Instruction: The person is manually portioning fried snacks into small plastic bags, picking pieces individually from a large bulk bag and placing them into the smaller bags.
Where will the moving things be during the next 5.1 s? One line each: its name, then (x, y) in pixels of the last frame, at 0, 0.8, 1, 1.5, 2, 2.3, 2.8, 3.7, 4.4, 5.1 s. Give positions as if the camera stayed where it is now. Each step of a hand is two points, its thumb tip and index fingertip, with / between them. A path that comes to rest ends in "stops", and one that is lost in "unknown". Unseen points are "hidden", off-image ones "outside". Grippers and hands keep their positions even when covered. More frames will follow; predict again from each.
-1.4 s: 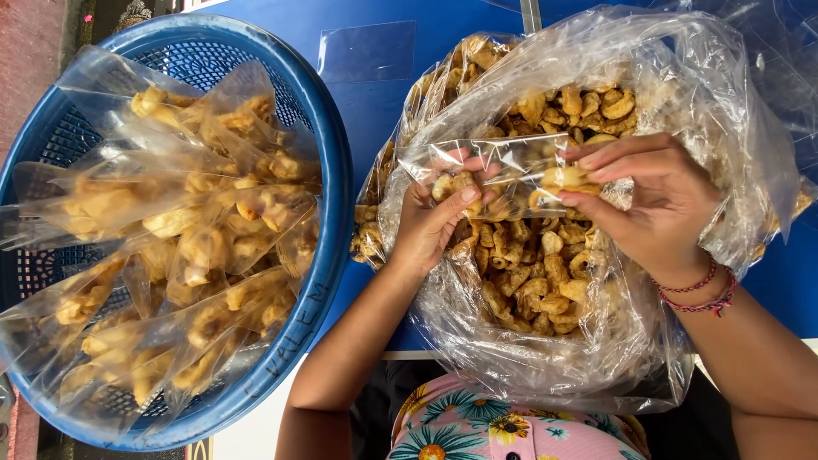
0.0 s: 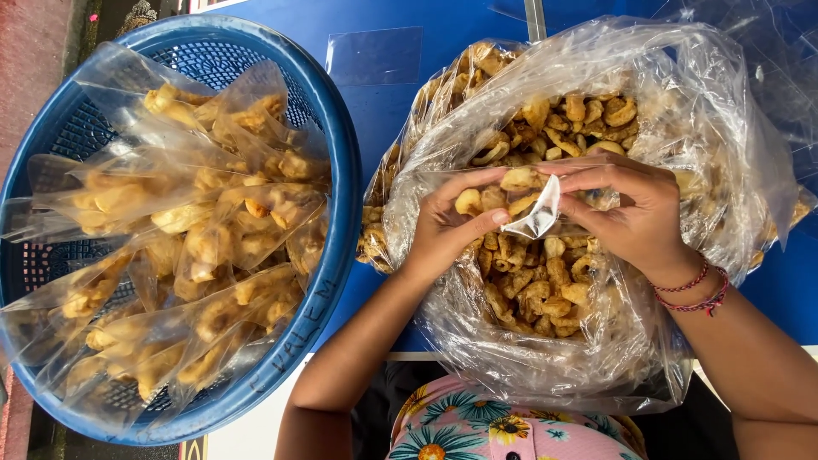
small clear plastic bag: (509, 199) (506, 206) (507, 200) (502, 184) (501, 184) (499, 183) (497, 179) (509, 198) (507, 203) (502, 188)
golden fried snack piece: (520, 180) (487, 197) (487, 190) hidden hidden hidden hidden hidden hidden hidden
golden fried snack piece: hidden hidden hidden hidden hidden (582, 174) (590, 148) (566, 179) (525, 194) (515, 188)
left hand: (503, 216)/(500, 175) (510, 219)/(503, 174) (506, 214)/(500, 178) (488, 203)/(484, 165) (487, 201)/(484, 166) (486, 201)/(484, 168) (483, 196)/(482, 165) (505, 216)/(496, 174) (506, 219)/(500, 177) (492, 202)/(487, 168)
right hand: (548, 205)/(558, 188) (538, 222)/(516, 198) (584, 180)/(571, 186) (567, 200)/(578, 152) (570, 201)/(576, 158) (570, 188)/(569, 163) (601, 152)/(608, 148) (559, 197)/(581, 165) (554, 199)/(547, 177) (586, 211)/(568, 208)

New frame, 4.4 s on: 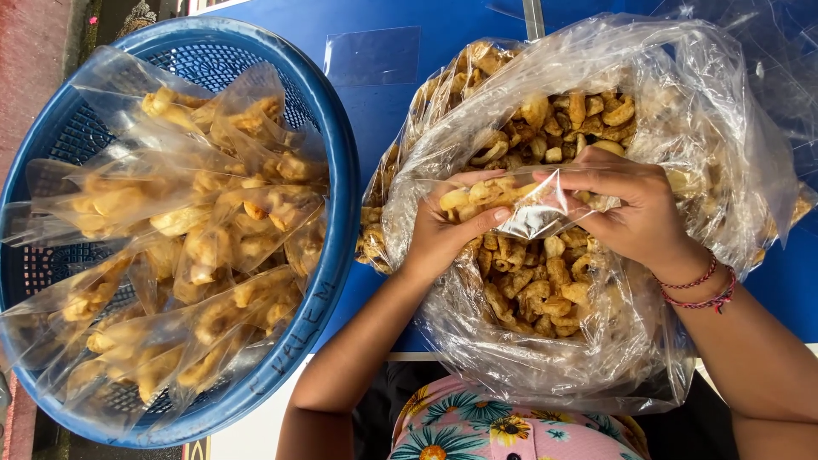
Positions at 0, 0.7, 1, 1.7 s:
small clear plastic bag: (506, 202) (502, 187) (499, 187) (506, 187)
left hand: (506, 218)/(499, 176) (491, 201)/(486, 168) (491, 201)/(486, 174) (488, 209)/(486, 172)
right hand: (553, 198)/(546, 176) (586, 210)/(568, 207) (537, 226)/(550, 207) (547, 207)/(552, 188)

